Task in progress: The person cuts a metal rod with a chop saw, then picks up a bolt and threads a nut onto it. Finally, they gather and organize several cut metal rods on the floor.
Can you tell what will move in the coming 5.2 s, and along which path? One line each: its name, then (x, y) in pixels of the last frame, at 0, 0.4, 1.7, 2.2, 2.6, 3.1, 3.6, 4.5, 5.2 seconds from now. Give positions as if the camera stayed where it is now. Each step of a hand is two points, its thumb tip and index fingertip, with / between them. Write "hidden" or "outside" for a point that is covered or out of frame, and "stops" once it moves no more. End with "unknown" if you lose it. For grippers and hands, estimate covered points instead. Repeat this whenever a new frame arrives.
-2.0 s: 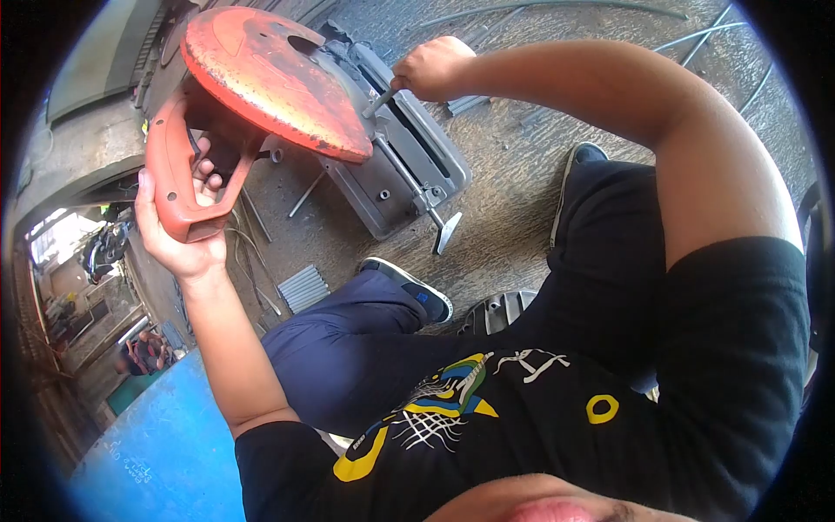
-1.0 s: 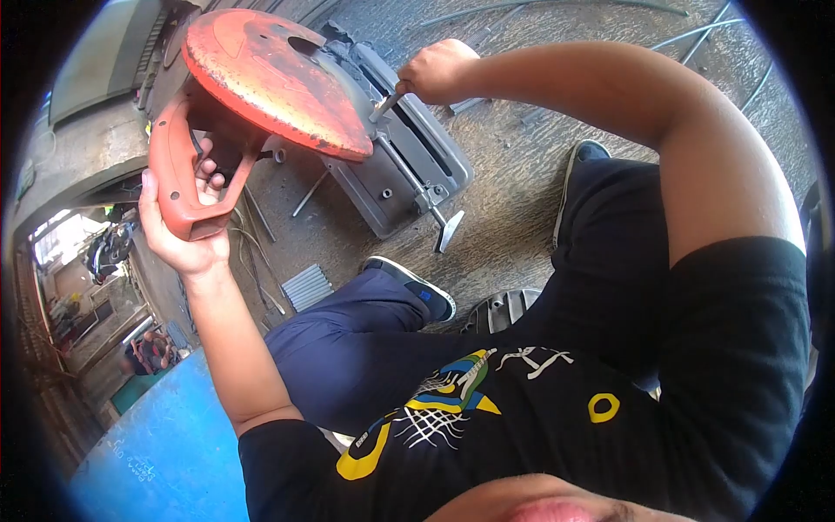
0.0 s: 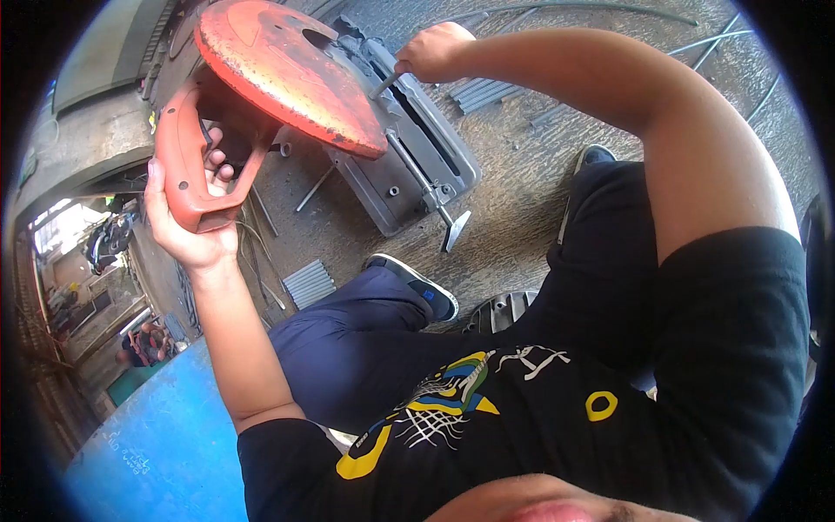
orange chop saw: (262, 108) (262, 106) (263, 107) (254, 115) (211, 161) (179, 253) stops
threaded metal rod: (395, 76) (400, 83) (399, 82) (422, 83) (306, 136) (218, 508) (222, 495) (333, 249) (291, 280)
left hand: (150, 171)/(189, 127) (150, 170)/(190, 127) (149, 171)/(189, 127) (155, 164)/(186, 129) (147, 171)/(138, 170) outside/(171, 507) (189, 511)/(186, 491) (385, 201)/(380, 191) (398, 208)/(395, 199)
right hand: (401, 70)/(411, 67) (404, 77)/(415, 73) (404, 75)/(417, 72) (425, 77)/(437, 73) (274, 142)/(303, 129) (210, 514)/(209, 493) (218, 501)/(207, 475) (332, 255)/(334, 245) (269, 273)/(276, 261)

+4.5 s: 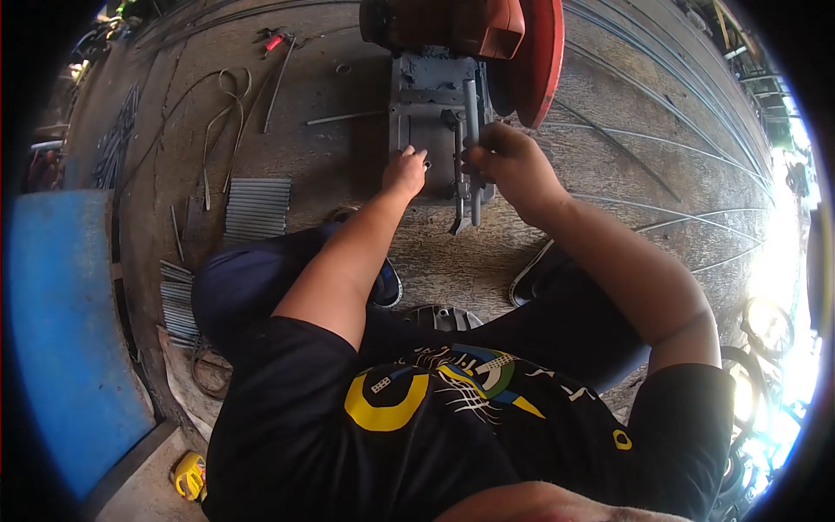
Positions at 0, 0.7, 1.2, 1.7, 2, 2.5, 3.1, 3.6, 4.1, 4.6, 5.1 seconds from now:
threaded metal rod: (474, 150) (551, 133) (630, 90) (715, 83) (745, 118) (721, 103) (682, 77) (672, 71) stops
steel hex nut: (427, 164) hidden hidden (545, 74) (556, 93) (542, 84) (520, 56) (516, 54) (509, 51) (515, 59) (571, 70)
left hand: (423, 166)/(423, 156) (432, 179)/(433, 170) (353, 133)/(352, 137) (564, 121)/(548, 42) (581, 141)/(574, 65) (593, 138)/(585, 68) (544, 89)/(514, 41) (515, 89)/(490, 29) (535, 83)/outside (557, 120)/(535, 46) (611, 214)/outside
right hand: (471, 153)/(470, 149) (564, 116)/(548, 115) (673, 83)/(656, 80) (775, 117)/(766, 100) unknown

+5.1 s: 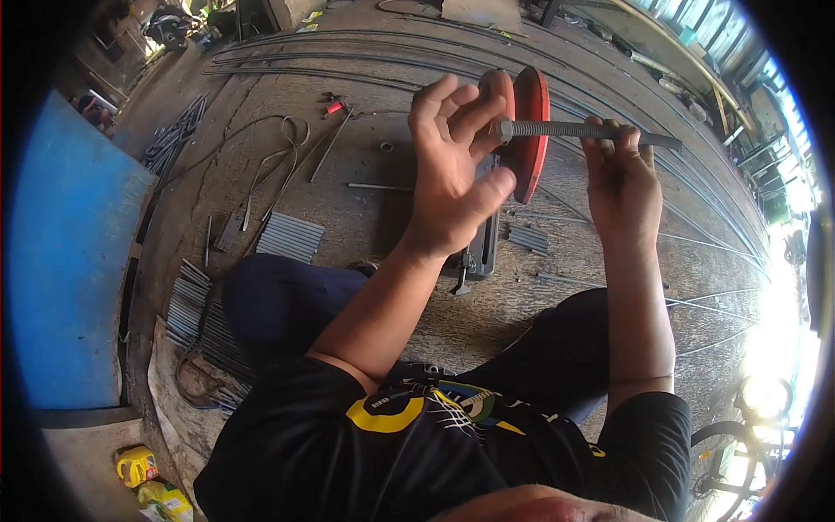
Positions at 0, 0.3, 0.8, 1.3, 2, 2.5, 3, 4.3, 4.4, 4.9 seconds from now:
threaded metal rod: (588, 130) (594, 135) (573, 134) (541, 152) (556, 178) (563, 174) (557, 156) (593, 152) stops
steel hex nut: (506, 129) (526, 137) (499, 140) (471, 168) (511, 197) (518, 196) (485, 160) (501, 204) (515, 207) (516, 212)
left hand: (514, 170)/(455, 79) (494, 147)/(462, 99) (508, 169)/(474, 114) (471, 181)/(447, 141) (450, 167)/(414, 115) (488, 179)/(481, 128) (500, 174)/(487, 147) (482, 181)/(508, 192) (492, 190)/(515, 194) (504, 195)/(525, 209)
right hand: (632, 134)/(624, 132) (637, 136)/(627, 134) (615, 140)/(610, 138) (578, 145)/(569, 148) (592, 163)/(574, 164) (601, 160)/(588, 163) (594, 151)/(583, 153) (588, 150)/(589, 146) (577, 158)/(584, 152) (582, 153)/(584, 151)

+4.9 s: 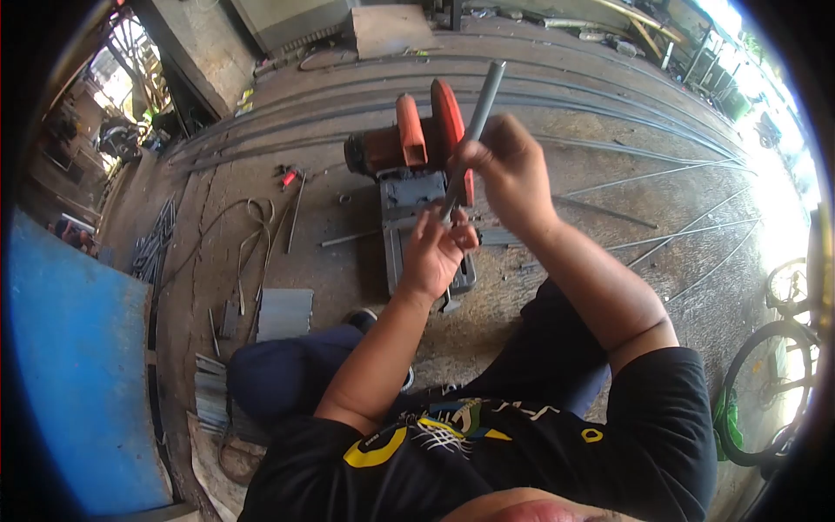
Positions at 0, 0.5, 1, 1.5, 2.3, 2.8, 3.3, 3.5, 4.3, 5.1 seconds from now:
left hand: (427, 209)/(452, 213) (419, 207)/(441, 209) (421, 207)/(450, 218) (421, 210)/(457, 219) (426, 211)/(455, 217) (420, 209)/(450, 214) (423, 205)/(448, 214) (424, 210)/(450, 222) (427, 211)/(442, 238) (420, 203)/(448, 229)
right hand: (462, 144)/(470, 141) (478, 126)/(474, 127) (480, 126)/(473, 129) (479, 129)/(472, 131) (477, 129)/(472, 131) (479, 128)/(475, 129) (476, 131)/(466, 128) (476, 132)/(465, 130) (475, 133)/(462, 128) (492, 120)/(476, 115)

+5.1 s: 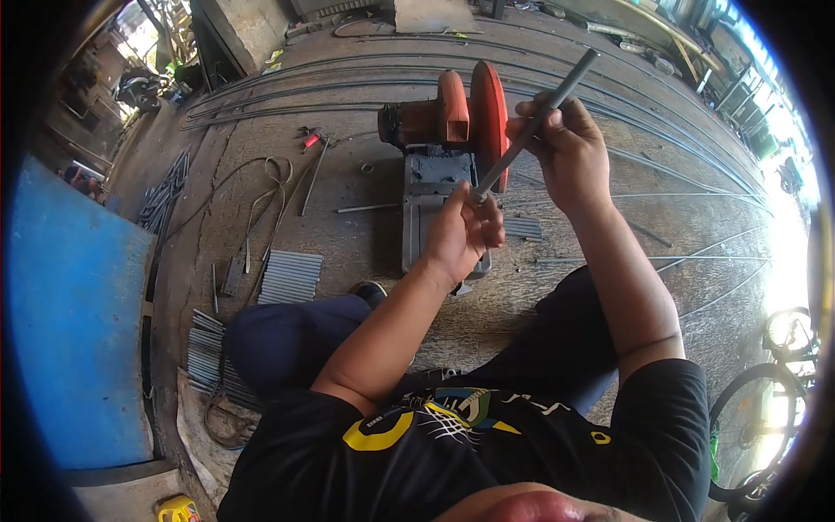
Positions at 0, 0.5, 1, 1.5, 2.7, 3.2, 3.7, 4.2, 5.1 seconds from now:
threaded metal rod: (536, 123) (550, 116) (500, 157) (489, 169) (486, 181) (483, 201) (479, 186) (478, 189) (478, 211)
steel hex nut: (478, 196) (469, 205) (406, 153) (411, 160) (409, 171) (411, 173) (406, 166) (400, 158) (397, 179)
left hand: (461, 179)/(486, 211) (462, 190)/(478, 210) (410, 163)/(404, 146) (417, 171)/(410, 149) (416, 175)/(412, 158) (418, 177)/(417, 158) (405, 164)/(406, 153) (394, 170)/(391, 136) (372, 195)/(377, 111)
right hand: (551, 109)/(535, 101) (564, 103)/(551, 94) (501, 167)/(492, 149) (493, 183)/(486, 166) (492, 191)/(488, 176) (489, 200)/(483, 210) (482, 194)/(479, 184) (479, 196)/(475, 185) (475, 212)/(463, 212)

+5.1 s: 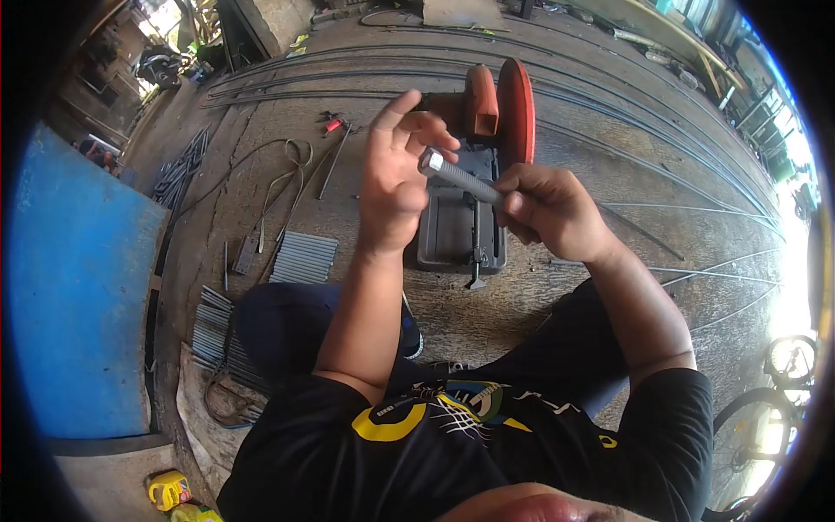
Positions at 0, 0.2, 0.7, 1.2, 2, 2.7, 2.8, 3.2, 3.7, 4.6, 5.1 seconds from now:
threaded metal rod: (506, 202) (509, 222) (502, 204) (504, 202) (513, 193) stops
steel hex nut: (432, 162) (438, 179) (441, 150) (446, 150) (464, 146) (453, 152) (453, 154) (451, 158) stops
left hand: (408, 175)/(414, 94) (410, 140)/(398, 100) (389, 135)/(373, 96) (406, 145)/(376, 91) (389, 130)/(345, 107) (408, 166)/(406, 137) (413, 166)/(410, 139) (418, 166)/(412, 147) (418, 163)/(412, 152) (391, 163)/(391, 136) (408, 168)/(406, 153)
right hand: (504, 202)/(492, 203) (504, 211)/(492, 216) (500, 195)/(492, 208) (505, 192)/(489, 202) (512, 186)/(503, 197) (512, 191)/(502, 182) (513, 193)/(504, 183) (513, 195)/(505, 184) (511, 196)/(505, 184) (513, 197)/(505, 186) (508, 200)/(501, 192)

